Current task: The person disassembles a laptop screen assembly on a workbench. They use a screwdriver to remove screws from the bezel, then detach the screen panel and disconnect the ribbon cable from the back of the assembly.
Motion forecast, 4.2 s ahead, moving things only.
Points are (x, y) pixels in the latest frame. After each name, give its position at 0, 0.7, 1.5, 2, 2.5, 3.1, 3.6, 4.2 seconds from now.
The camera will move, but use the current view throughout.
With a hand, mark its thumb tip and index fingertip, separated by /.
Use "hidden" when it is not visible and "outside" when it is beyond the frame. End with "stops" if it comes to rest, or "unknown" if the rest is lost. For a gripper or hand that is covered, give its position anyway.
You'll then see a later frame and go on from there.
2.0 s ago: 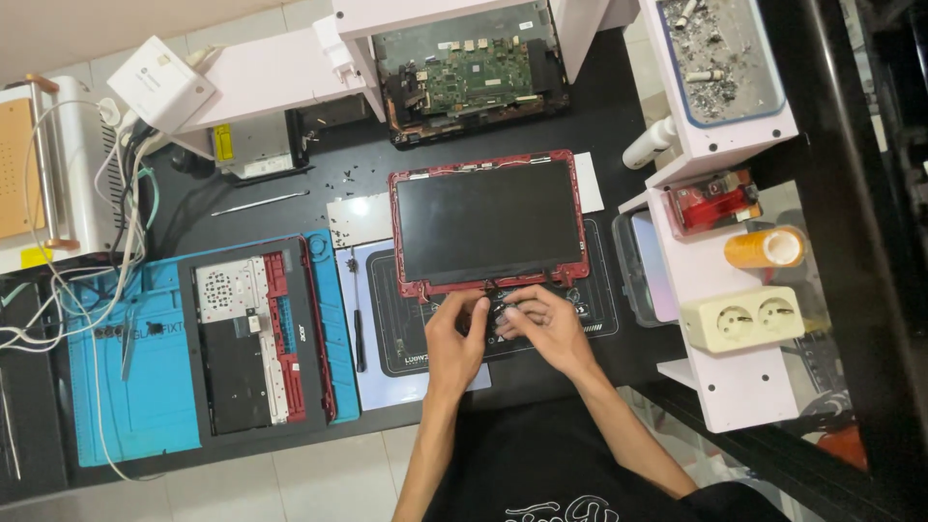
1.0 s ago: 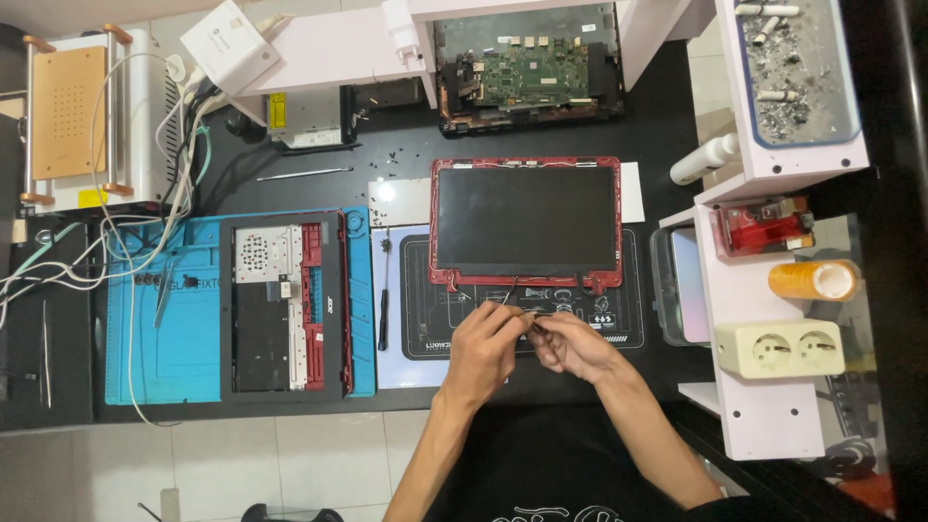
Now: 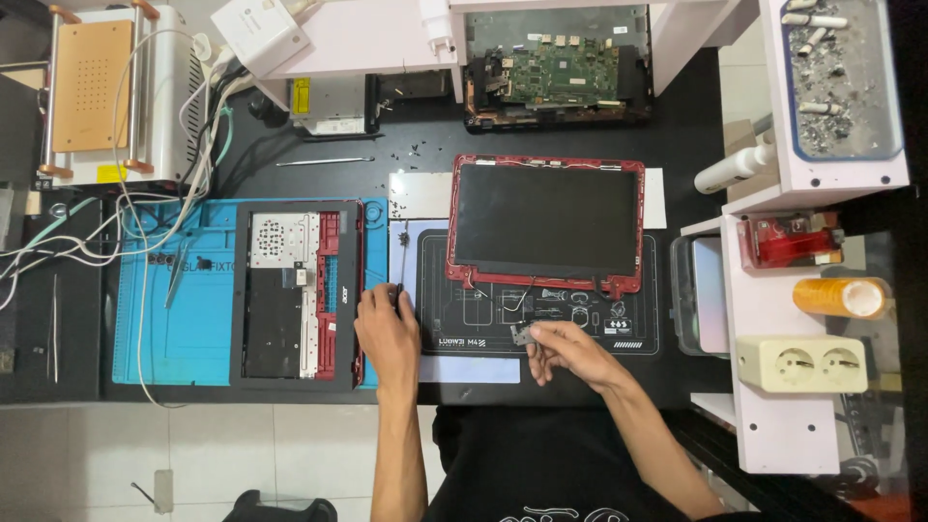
black laptop LCD panel: (547, 219) (547, 219) (547, 219) (547, 219) (547, 219) (560, 214) (568, 214) (544, 223)
small metal laptop hinge: (523, 334) (553, 154) (496, 73) hidden hidden hidden hidden hidden
left hand: (404, 294)/(392, 289) (475, 295)/(470, 281) (475, 288)/(472, 274) (476, 286)/(474, 271) (484, 278)/(475, 255) (482, 263)/(470, 243) (482, 265)/(472, 245) (441, 270)/(431, 247)
right hand: (535, 331)/(532, 356) (555, 169)/(548, 172) (497, 85)/(512, 76) (552, 98)/(561, 78) (633, 264)/(658, 229) (660, 277)/(673, 233) (643, 252)/(653, 223) (635, 245)/(644, 208)

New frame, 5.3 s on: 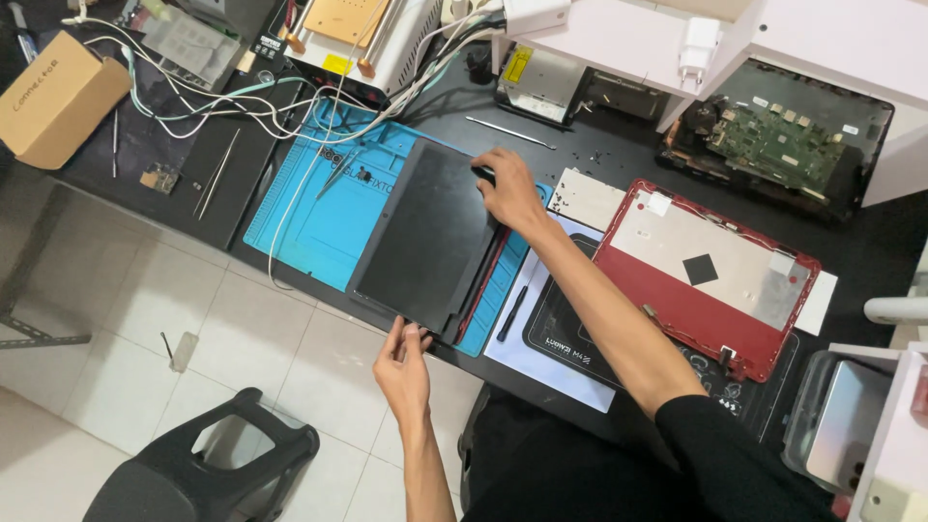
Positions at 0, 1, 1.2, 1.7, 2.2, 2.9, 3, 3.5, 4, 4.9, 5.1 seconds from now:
black laptop LCD panel: (431, 236) (456, 251) stops
thin black antenna wire: hidden (663, 350) (663, 350) (663, 350) (663, 350) (669, 349) (669, 349) (673, 354) (686, 362) (714, 385) (727, 375)
left hand: (411, 327)/(401, 317) (630, 342)/(632, 332) (681, 365)/(690, 340) (692, 368)/(687, 351) (690, 369)/(685, 360) (689, 353)/(698, 335) (686, 352)/(692, 341) (696, 360)/(704, 355) (726, 365)/(725, 360) (743, 403)/(740, 394) (758, 386)/(753, 378)
right hand: (479, 184)/(475, 166) (724, 360)/(735, 348) (715, 376)/(730, 352) (718, 373)/(730, 362) (718, 368)/(728, 358) (720, 368)/(726, 362) (720, 371)/(725, 362) (718, 370)/(727, 363) (717, 381)/(735, 360) (772, 413)/(796, 402) (778, 413)/(808, 399)

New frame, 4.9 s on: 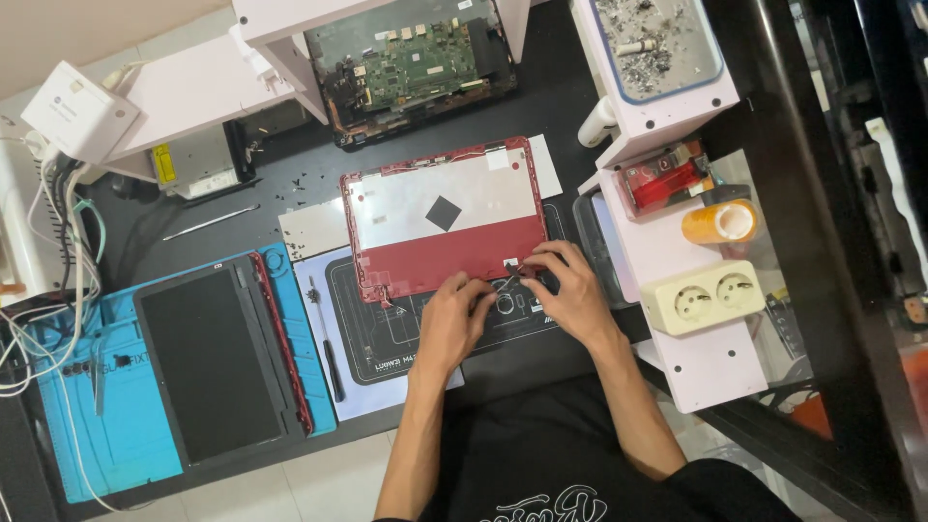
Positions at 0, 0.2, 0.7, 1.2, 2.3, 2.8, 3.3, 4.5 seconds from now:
thin black antenna wire: (503, 283) (501, 270) (513, 266) (514, 266) (524, 262) (526, 255) (521, 250) (511, 242)
left hand: (493, 298)/(489, 292) (487, 279)/(481, 275) (536, 282)/(518, 254) (513, 273)/(514, 259) (529, 261)/(526, 255) (527, 253)/(523, 248) (517, 250)/(516, 249) (502, 246)/(508, 253)
right hand: (526, 282)/(531, 262) (527, 280)/(534, 253) (541, 277)/(547, 251) (552, 274)/(554, 247) (553, 275)/(554, 246) (552, 276)/(555, 245) (549, 276)/(549, 246) (527, 235)/(532, 220)

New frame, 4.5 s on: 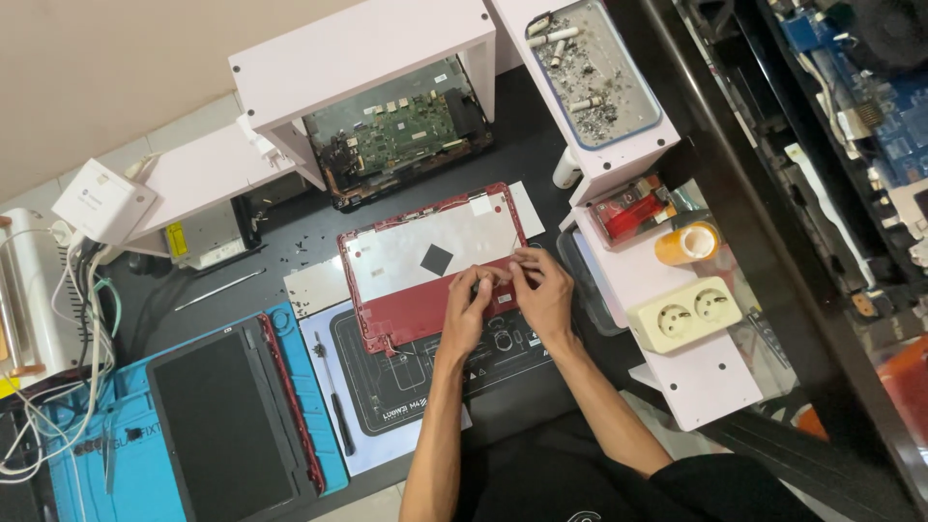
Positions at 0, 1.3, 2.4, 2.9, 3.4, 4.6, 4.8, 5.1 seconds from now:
thin black antenna wire: (500, 273) (518, 237) (487, 229) (475, 217) (465, 221) (434, 261) stops
left hand: (491, 276)/(498, 282) (509, 214)/(500, 218) (455, 214)/(469, 217) (448, 218)/(471, 223) (465, 232)/(473, 242) (374, 366)/(371, 346) stops
right hand: (514, 264)/(518, 250) (509, 261)/(510, 250) (503, 254)/(502, 236) (496, 223)/(495, 198) (480, 213)/(471, 202) (388, 350)/(387, 331) (389, 336)/(392, 328) (385, 336)/(390, 328)

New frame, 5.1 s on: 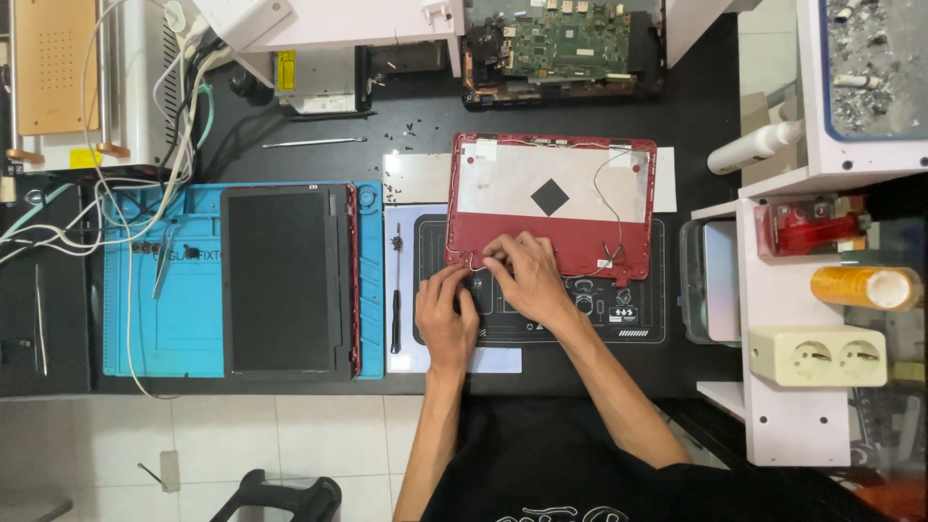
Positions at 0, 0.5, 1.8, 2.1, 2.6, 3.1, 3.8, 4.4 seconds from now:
thin white antenna wire: (477, 268) (477, 261) (465, 245) (468, 247) (465, 238) (467, 241) (469, 233) (461, 232)
left hand: (459, 286)/(465, 269) (457, 285)/(464, 267) (461, 286)/(466, 268) (461, 285)/(466, 267) (461, 286)/(467, 267) (460, 284)/(466, 267) (460, 283)/(465, 265) (450, 234)/(446, 227)
right hand: (483, 263)/(488, 256) (484, 264)/(493, 262) (474, 233)/(479, 234) (469, 248)/(473, 243) (463, 238)/(469, 236) (464, 245)/(469, 244) (467, 237)/(470, 235) (476, 227)/(479, 226)

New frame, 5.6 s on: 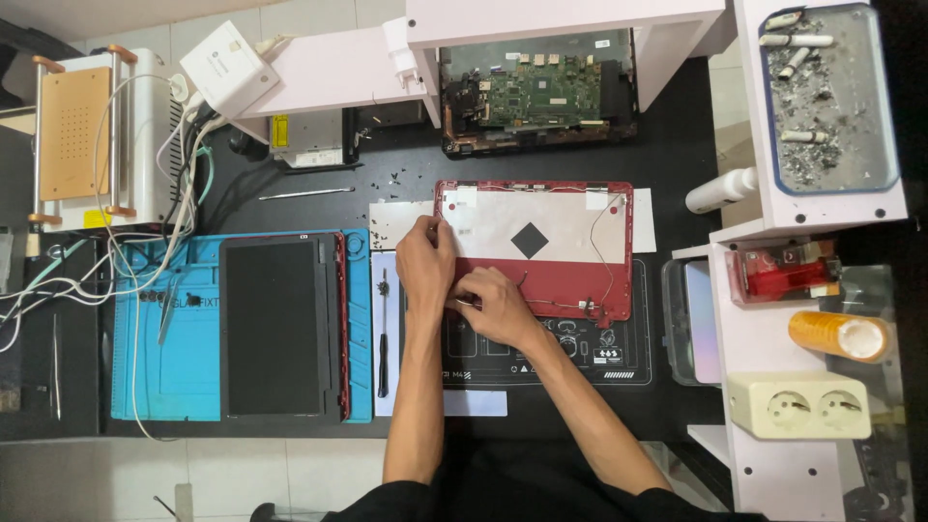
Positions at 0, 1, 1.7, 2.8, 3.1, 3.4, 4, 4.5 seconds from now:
thin white antenna wire: (447, 290) (448, 277) (445, 283) (482, 191) (483, 189) (499, 193) (524, 188) (549, 192)
left hand: (444, 222)/(441, 225) (450, 184)/(446, 195) (468, 199)/(464, 201) (481, 195)/(477, 190) (474, 192)/(475, 187) (499, 195)/(493, 193) (522, 198)/(515, 194) (538, 200)/(540, 196)

